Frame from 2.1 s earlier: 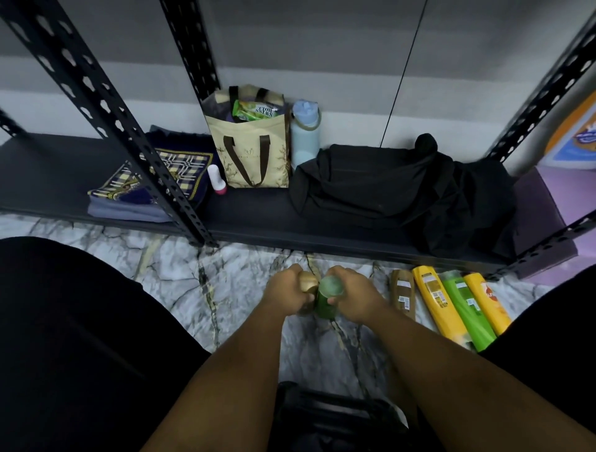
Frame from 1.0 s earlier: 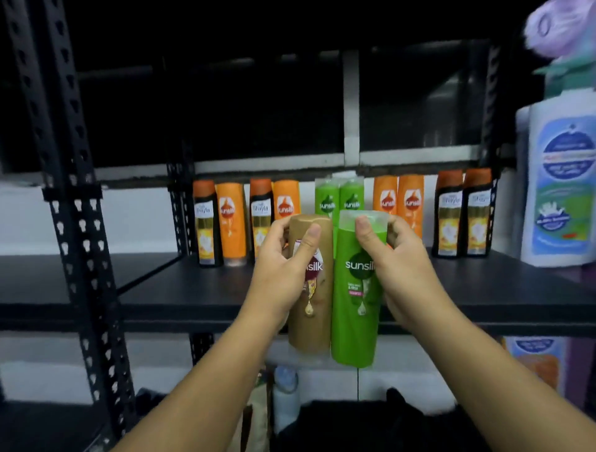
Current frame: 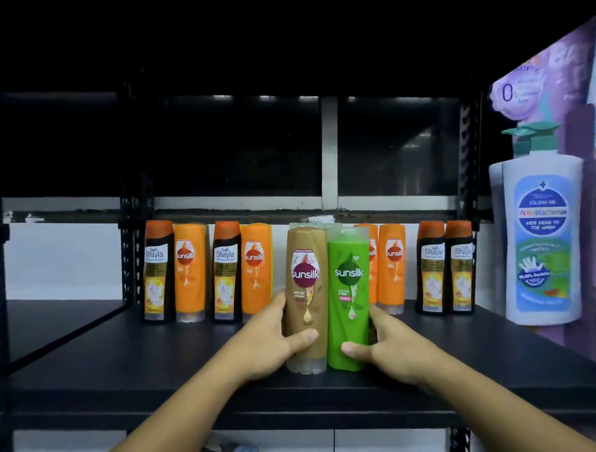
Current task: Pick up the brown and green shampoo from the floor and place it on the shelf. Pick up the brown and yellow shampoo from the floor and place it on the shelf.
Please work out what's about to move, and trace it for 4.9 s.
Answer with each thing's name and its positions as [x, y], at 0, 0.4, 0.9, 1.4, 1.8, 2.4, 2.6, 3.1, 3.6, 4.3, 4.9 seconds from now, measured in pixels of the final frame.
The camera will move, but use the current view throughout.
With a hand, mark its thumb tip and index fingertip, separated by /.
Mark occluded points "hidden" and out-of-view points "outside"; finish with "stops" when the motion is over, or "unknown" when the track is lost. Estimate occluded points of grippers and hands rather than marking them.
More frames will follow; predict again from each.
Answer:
brown Sunsilk bottle: [306, 299] [303, 282] [306, 278] [305, 276] [304, 276] [304, 277] [304, 276] [299, 275] stops
green Sunsilk bottle: [348, 299] [338, 283] [340, 279] [337, 277] [336, 276] [335, 277] [335, 276] [329, 276] stops
left hand: [314, 331]/[307, 294] [306, 308]/[298, 287] [304, 309]/[295, 286] [304, 307]/[297, 282] [304, 306]/[298, 283] [305, 305]/[297, 289] [301, 305]/[294, 299] [301, 330]/[286, 335] [329, 388]/[326, 366] outside outside
right hand: [339, 344]/[342, 304] [329, 316]/[337, 295] [327, 317]/[333, 297] [329, 320]/[336, 295] [328, 318]/[339, 296] [325, 318]/[336, 300] [325, 316]/[336, 302] [329, 324]/[347, 326] [344, 394]/[334, 363] outside outside

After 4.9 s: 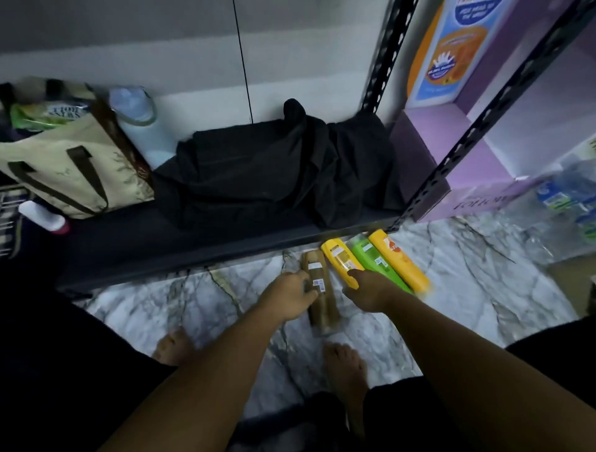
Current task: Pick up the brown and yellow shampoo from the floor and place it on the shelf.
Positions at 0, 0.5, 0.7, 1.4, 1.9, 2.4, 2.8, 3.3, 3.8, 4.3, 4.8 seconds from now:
brown Sunsilk bottle: [319, 291] [318, 285] [312, 291] [276, 300] [256, 321] [252, 319] [251, 316] [249, 313] [217, 290] hidden hidden
yellow Sunsilk bottle: [345, 264] [343, 272] [336, 292] [306, 298] [282, 305] [275, 304] [274, 304] [275, 307] [262, 289] hidden hidden
left hand: [317, 292]/[310, 284] [320, 279]/[312, 260] [318, 278]/[305, 261] [283, 291]/[282, 270] [265, 323]/[258, 299] [253, 326]/[253, 299] [247, 321]/[247, 293] [250, 319]/[247, 295] [239, 273]/[225, 248] unknown
right hand: [344, 287]/[352, 272] [331, 277]/[343, 256] [322, 289]/[340, 267] [290, 287]/[290, 278] [272, 311]/[277, 290] [276, 311]/[268, 285] [275, 311]/[268, 286] [273, 311]/[274, 291] [257, 276]/[256, 251] unknown

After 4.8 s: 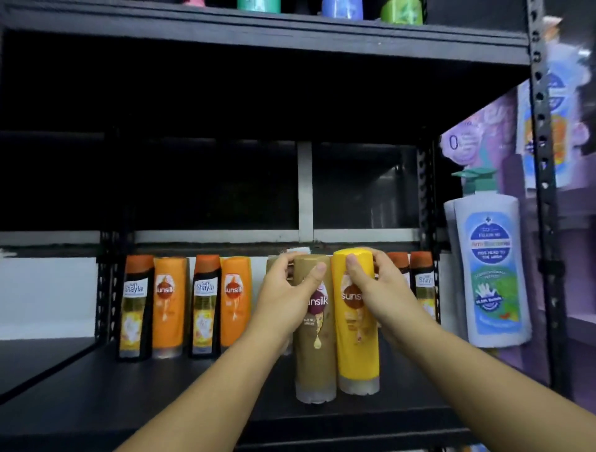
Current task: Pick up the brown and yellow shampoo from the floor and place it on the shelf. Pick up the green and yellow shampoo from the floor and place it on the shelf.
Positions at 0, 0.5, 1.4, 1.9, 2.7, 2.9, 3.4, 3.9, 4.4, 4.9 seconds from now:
brown Sunsilk bottle: [315, 328] [315, 331] [340, 308] [339, 304] stops
yellow Sunsilk bottle: [356, 321] [355, 331] [371, 308] [369, 304] [368, 302] stops
left hand: [322, 263]/[309, 251] [316, 342]/[307, 315] [348, 344]/[333, 325] [345, 338]/[331, 319] [342, 335]/[327, 338] [341, 335]/[327, 337] [347, 343]/[341, 348] [379, 375]/[370, 358] outside outside
right hand: [349, 254]/[351, 252] [345, 347]/[351, 313] [372, 338]/[380, 319] [373, 338]/[378, 317] [373, 337]/[381, 341] [372, 337]/[382, 341] [374, 345]/[377, 349] [393, 377]/[392, 365] outside outside

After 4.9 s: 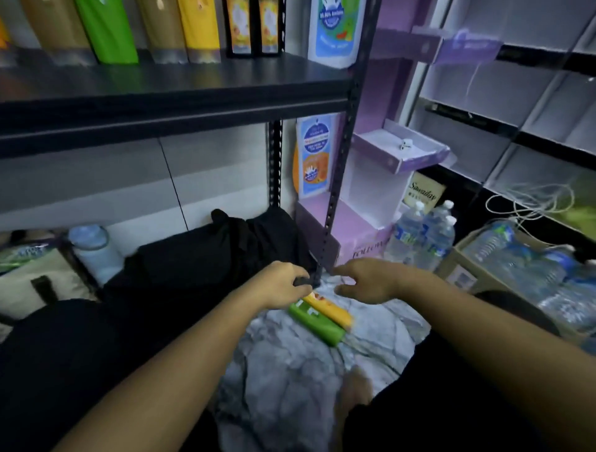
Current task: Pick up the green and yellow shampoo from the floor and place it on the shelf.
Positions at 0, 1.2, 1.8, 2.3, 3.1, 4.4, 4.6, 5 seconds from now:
green Sunsilk bottle: [316, 322] [314, 328] [294, 340] [241, 352] [233, 354] [208, 223] [181, 108] outside
yellow Sunsilk bottle: [329, 310] [327, 317] [308, 324] [265, 340] [255, 346] [247, 213] [237, 107] outside
left hand: [309, 289]/[303, 286] [305, 303]/[289, 304] [289, 319]/[274, 310] [244, 340]/[231, 333] [241, 352]/[226, 338] [218, 195]/[206, 174] [185, 43]/[168, 18] outside
right hand: [334, 288]/[329, 274] [321, 312]/[327, 302] [302, 323]/[309, 308] [264, 347]/[267, 334] [256, 353]/[253, 334] [246, 183]/[253, 169] [246, 44]/[248, 39] outside

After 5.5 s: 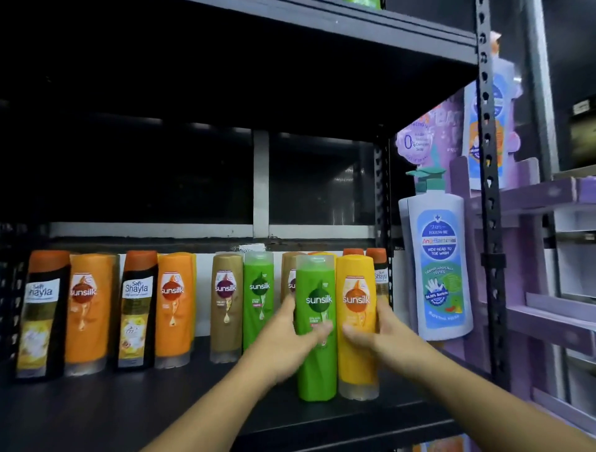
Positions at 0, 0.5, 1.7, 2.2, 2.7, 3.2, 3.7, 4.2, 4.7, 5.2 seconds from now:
green Sunsilk bottle: [316, 328] [361, 318] [361, 300] [360, 300] [360, 299] stops
yellow Sunsilk bottle: [357, 327] [394, 315] [389, 299] [387, 298] [386, 298] [388, 294] stops
left hand: [335, 320]/[313, 294] [373, 351]/[360, 318] [360, 328]/[341, 290] [357, 331]/[342, 295] [359, 327]/[350, 318] [360, 331]/[354, 332] [279, 392]/[272, 376] [236, 401]/[226, 392] [243, 410]/[237, 394] [244, 407]/[233, 388]
right hand: [342, 327]/[349, 300] [388, 352]/[392, 324] [392, 331]/[398, 310] [388, 329]/[393, 312] [390, 330]/[395, 309] [385, 333]/[390, 335] [302, 390]/[300, 376] [253, 400]/[258, 376] [261, 401]/[260, 384] [264, 398]/[264, 388]

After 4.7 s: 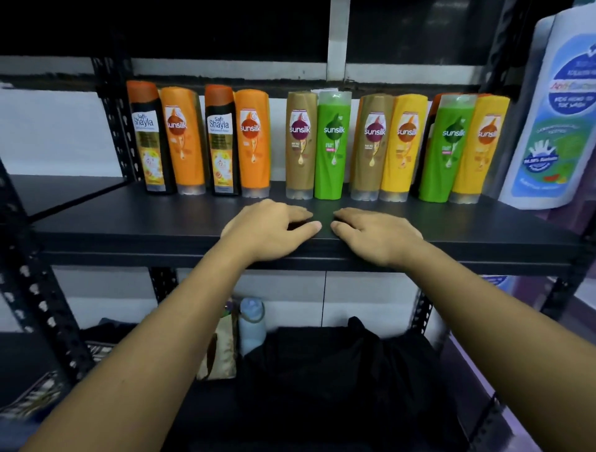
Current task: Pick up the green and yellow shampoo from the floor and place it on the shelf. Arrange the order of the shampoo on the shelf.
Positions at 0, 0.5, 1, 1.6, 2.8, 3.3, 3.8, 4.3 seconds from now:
left hand: [321, 222]/[313, 216] [321, 222]/[309, 213] [316, 224]/[306, 213] [303, 135]/[295, 151] [382, 10]/[340, 67] outside outside outside
right hand: [335, 220]/[333, 212] [339, 218]/[336, 215] [340, 224]/[343, 222] [369, 114]/[362, 148] outside/[393, 53] outside outside outside

